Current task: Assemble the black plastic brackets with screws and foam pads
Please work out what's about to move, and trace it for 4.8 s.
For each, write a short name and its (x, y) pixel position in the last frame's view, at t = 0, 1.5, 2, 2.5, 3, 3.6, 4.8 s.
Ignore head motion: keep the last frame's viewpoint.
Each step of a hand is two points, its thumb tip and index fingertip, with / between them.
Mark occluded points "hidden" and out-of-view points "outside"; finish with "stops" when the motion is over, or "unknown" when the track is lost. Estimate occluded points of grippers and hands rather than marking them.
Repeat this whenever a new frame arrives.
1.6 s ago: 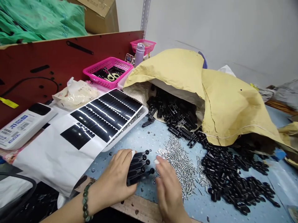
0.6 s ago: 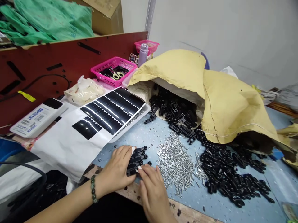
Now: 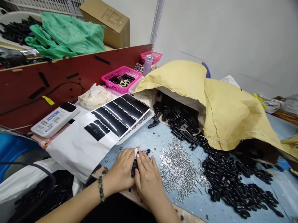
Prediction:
black plastic bracket: (153, 125) (153, 131) (151, 146) (153, 150) (154, 153) (152, 163) hidden
small black plastic link: hidden hidden hidden (205, 149) (203, 145) (162, 162) hidden
left hand: (133, 170)/(141, 152) (141, 161)/(144, 146) (155, 148)/(154, 151) (158, 152)/(156, 149) (160, 157)/(157, 152) (157, 165)/(151, 170) unknown
right hand: (136, 169)/(135, 156) (153, 132)/(151, 131) (215, 143)/(214, 142) (208, 151)/(205, 147) (200, 146)/(197, 140) (158, 162)/(159, 164) unknown

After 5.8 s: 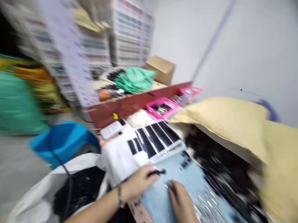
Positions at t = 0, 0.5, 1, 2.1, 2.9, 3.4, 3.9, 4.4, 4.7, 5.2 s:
black plastic bracket: (154, 173) (176, 187) (184, 200) (186, 202) stops
black plastic bracket: (185, 164) (185, 164) (189, 165) (197, 194) (195, 199) (185, 176) (188, 199) (187, 197) (194, 199) (194, 199)
black plastic bracket: hidden hidden hidden hidden hidden hidden hidden (234, 188) (225, 193) (227, 193)
small black plastic link: (162, 172) (172, 193) (180, 211) stops
small black plastic link: hidden hidden hidden (250, 222) (204, 207) (190, 177) (186, 203) (186, 205) stops
left hand: (159, 176)/(159, 175) (172, 184)/(173, 188) (178, 199)/(184, 189) (213, 209)/(208, 205) (201, 211)/(190, 208) (187, 178)/(185, 177) (187, 198)/(185, 203) (182, 196)/(181, 198) (196, 188)/(197, 187) (233, 180)/(231, 186)
right hand: (168, 184)/(166, 180) (177, 198)/(172, 191) (190, 169)/(191, 163) outside/(244, 213) (205, 211)/(208, 213) (186, 199)/(187, 196) (189, 208)/(185, 202) (228, 190)/(240, 187) (222, 193)/(225, 186) (262, 219)/(257, 214)

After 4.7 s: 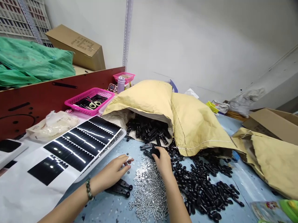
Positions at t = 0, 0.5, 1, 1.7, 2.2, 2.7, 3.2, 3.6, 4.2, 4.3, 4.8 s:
black plastic bracket: (155, 152) (152, 154) (136, 151) (130, 163) (132, 159) (135, 163) (128, 172) (129, 174) stops
black plastic bracket: hidden hidden (150, 155) (150, 155) (150, 155) (150, 155) (150, 155) (138, 155) (137, 160) (133, 161) (127, 150)
small black plastic link: hidden (176, 151) (162, 152) (137, 162) (138, 159) (137, 166) (133, 174) stops
small black plastic link: hidden hidden hidden hidden hidden hidden hidden (164, 162) (143, 161) (141, 161) (137, 149)
left hand: (133, 166)/(136, 164) (155, 142)/(156, 146) (141, 151)/(140, 150) (136, 166)/(130, 170) (135, 161)/(133, 162) (134, 162)/(137, 163) (129, 167)/(131, 169) (140, 148)/(142, 151) (140, 162)/(137, 164) (140, 162)/(136, 164) (134, 151)/(133, 152)
right hand: (155, 153)/(155, 147) (172, 153)/(170, 151) (161, 155)/(160, 150) (138, 164)/(135, 162) (138, 161)/(136, 158) (139, 167)/(137, 166) (149, 158)/(150, 153) (161, 162)/(160, 158) (150, 163)/(146, 162) (145, 161)/(140, 161) (141, 163)/(140, 161)

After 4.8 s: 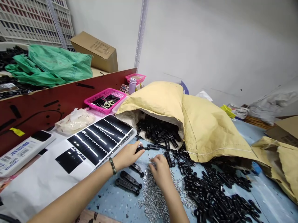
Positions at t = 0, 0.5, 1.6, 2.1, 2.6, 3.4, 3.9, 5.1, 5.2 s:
black plastic bracket: (140, 149) (147, 163) (141, 166) hidden hidden hidden hidden (142, 165) (142, 165)
black plastic bracket: (169, 159) (169, 159) (169, 159) (157, 157) (147, 156) (150, 157) (150, 157) (149, 153) (149, 154)
small black plastic link: (147, 148) (148, 166) hidden hidden hidden hidden hidden (143, 171) (143, 171)
small black plastic link: hidden hidden hidden hidden hidden (180, 164) (159, 158) (152, 156) (152, 156)
left hand: (144, 151)/(143, 151) (146, 161)/(146, 164) (144, 158)/(145, 155) unknown

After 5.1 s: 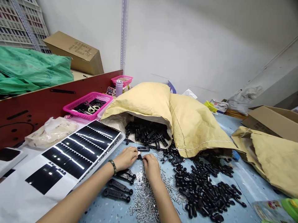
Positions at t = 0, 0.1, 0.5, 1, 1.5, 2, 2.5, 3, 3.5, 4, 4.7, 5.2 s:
black plastic bracket: (140, 157) (139, 157) (131, 167) (125, 167) stops
small black plastic link: (142, 159) (142, 159) (137, 169) hidden hidden hidden hidden hidden hidden hidden hidden hidden
left hand: (138, 156)/(141, 158) (137, 156)/(140, 157) (130, 164)/(133, 165) (161, 182)/(162, 182) (139, 164)/(140, 165) (128, 173)/(129, 177) (125, 170)/(128, 170) (128, 169)/(129, 165) (131, 173)/(131, 180) (142, 174)/(139, 177) (163, 174)/(165, 179) (166, 179)/(164, 181)
right hand: (146, 160)/(142, 159) (145, 161)/(141, 159) (156, 156)/(152, 155) (164, 188)/(163, 180) (163, 178)/(157, 176) (134, 169)/(129, 170) (133, 167)/(127, 165) (135, 172)/(131, 169) (140, 173)/(135, 170) (144, 185)/(134, 181) (167, 183)/(163, 183) (172, 182)/(170, 181)

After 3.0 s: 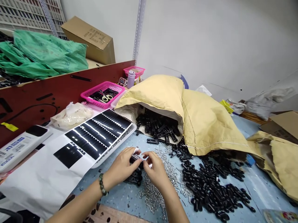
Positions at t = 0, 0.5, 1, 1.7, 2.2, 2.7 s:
left hand: (140, 158)/(141, 154) (144, 162)/(144, 167) (156, 164)/(151, 166) (171, 167)/(173, 171) (173, 172)/(172, 173) (175, 174)/(178, 177)
right hand: (145, 161)/(142, 158) (152, 162)/(146, 159) (157, 174)/(148, 169) (174, 176)/(171, 175) (181, 175)/(178, 174) (188, 180)/(185, 179)

